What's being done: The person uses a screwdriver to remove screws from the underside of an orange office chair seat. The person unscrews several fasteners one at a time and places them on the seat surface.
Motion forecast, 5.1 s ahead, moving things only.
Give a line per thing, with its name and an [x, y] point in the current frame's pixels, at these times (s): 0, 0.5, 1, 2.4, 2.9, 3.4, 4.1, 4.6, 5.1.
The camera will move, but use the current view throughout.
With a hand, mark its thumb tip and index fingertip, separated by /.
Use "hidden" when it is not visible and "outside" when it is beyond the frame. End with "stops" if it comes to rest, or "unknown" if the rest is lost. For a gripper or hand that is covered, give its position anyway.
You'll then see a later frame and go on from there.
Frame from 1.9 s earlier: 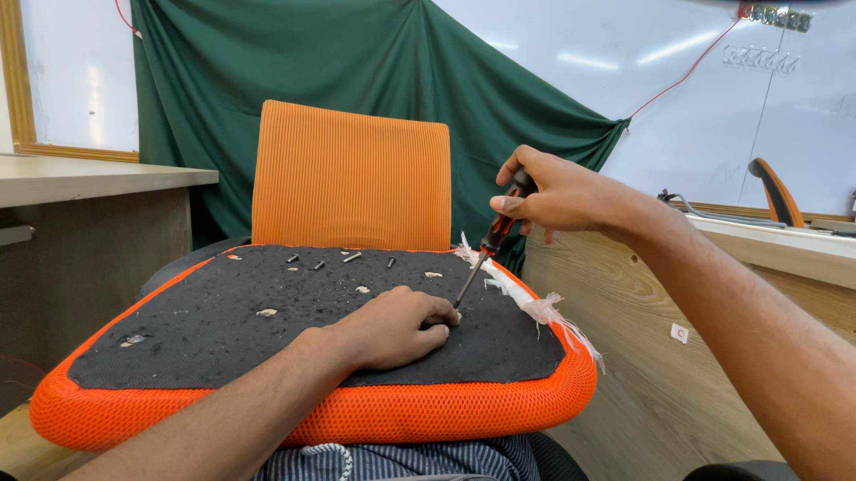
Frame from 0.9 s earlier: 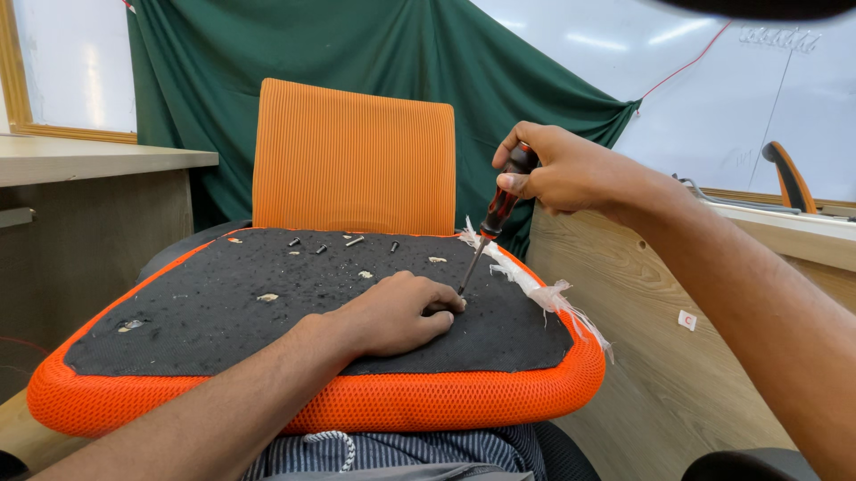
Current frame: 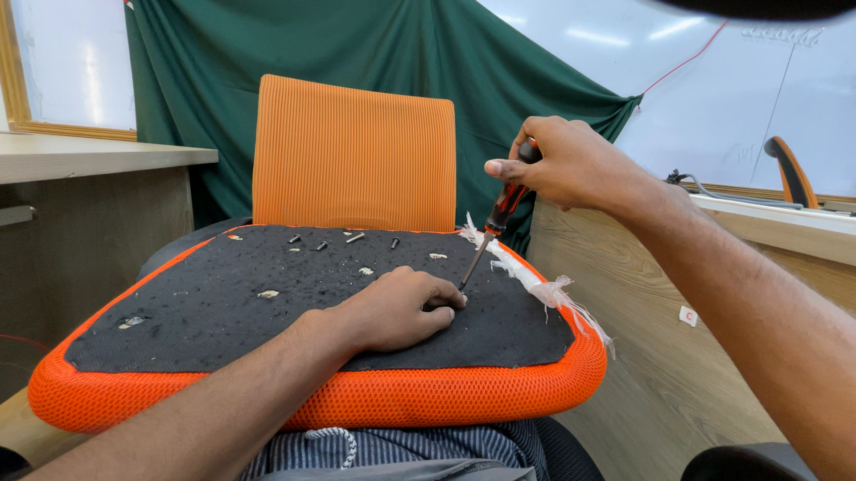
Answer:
left hand: [445, 314]/[460, 305] [445, 314]/[460, 303] [447, 314]/[458, 305] [444, 311]/[447, 293] stops
right hand: [487, 169]/[526, 170] [499, 183]/[508, 171] [491, 174]/[524, 172] [499, 176]/[525, 170] [487, 175]/[508, 160] [493, 179]/[504, 169] [490, 173]/[505, 167] [492, 173]/[526, 163] [492, 179]/[502, 169]

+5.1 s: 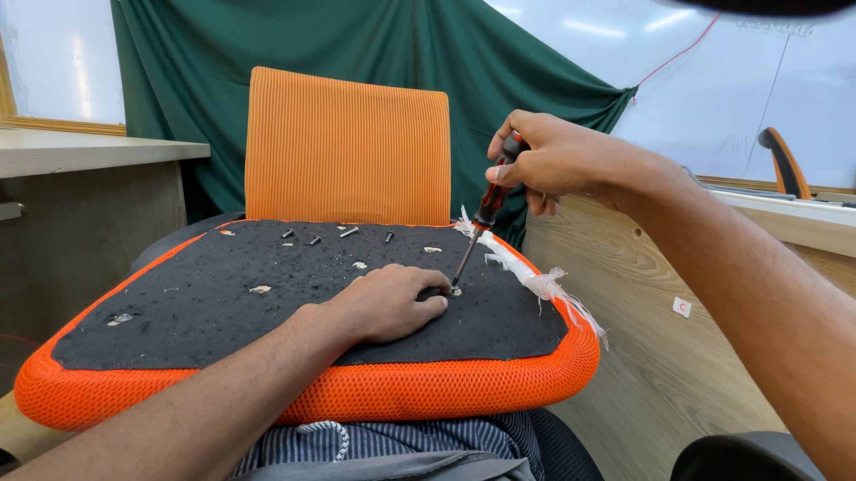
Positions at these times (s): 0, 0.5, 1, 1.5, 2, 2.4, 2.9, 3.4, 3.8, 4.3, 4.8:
right hand: [487, 172]/[497, 161] [484, 170]/[517, 166] [484, 158]/[506, 153] [480, 163]/[486, 152] [484, 167]/[507, 161] [474, 172]/[499, 155] [479, 169]/[513, 157] [490, 171]/[507, 160] [481, 159]/[507, 163] [479, 167]/[492, 157] [490, 158]/[494, 139]

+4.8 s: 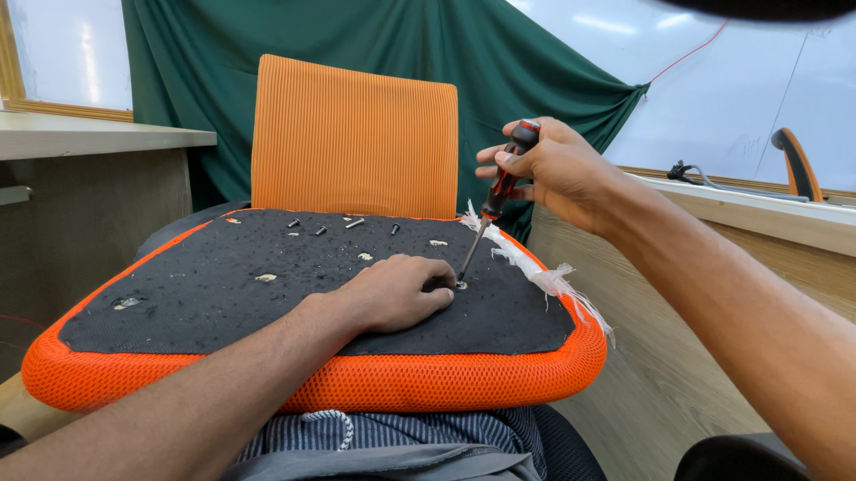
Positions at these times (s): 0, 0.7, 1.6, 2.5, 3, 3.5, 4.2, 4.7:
red and black screwdriver: [498, 198] [499, 196] [501, 197] [510, 200] stops
left hand: [447, 299]/[447, 286] [448, 300]/[449, 286] [448, 300]/[449, 286] [450, 300]/[448, 288] [448, 300]/[449, 288] [448, 301]/[446, 288] [420, 282]/[430, 272] [417, 268]/[427, 278]
right hand: [501, 150]/[505, 131] [483, 194]/[495, 190] [493, 201]/[506, 203] [493, 201]/[513, 205] [495, 203]/[513, 213] [495, 198]/[508, 210] [498, 199]/[512, 204] [500, 193]/[513, 198]

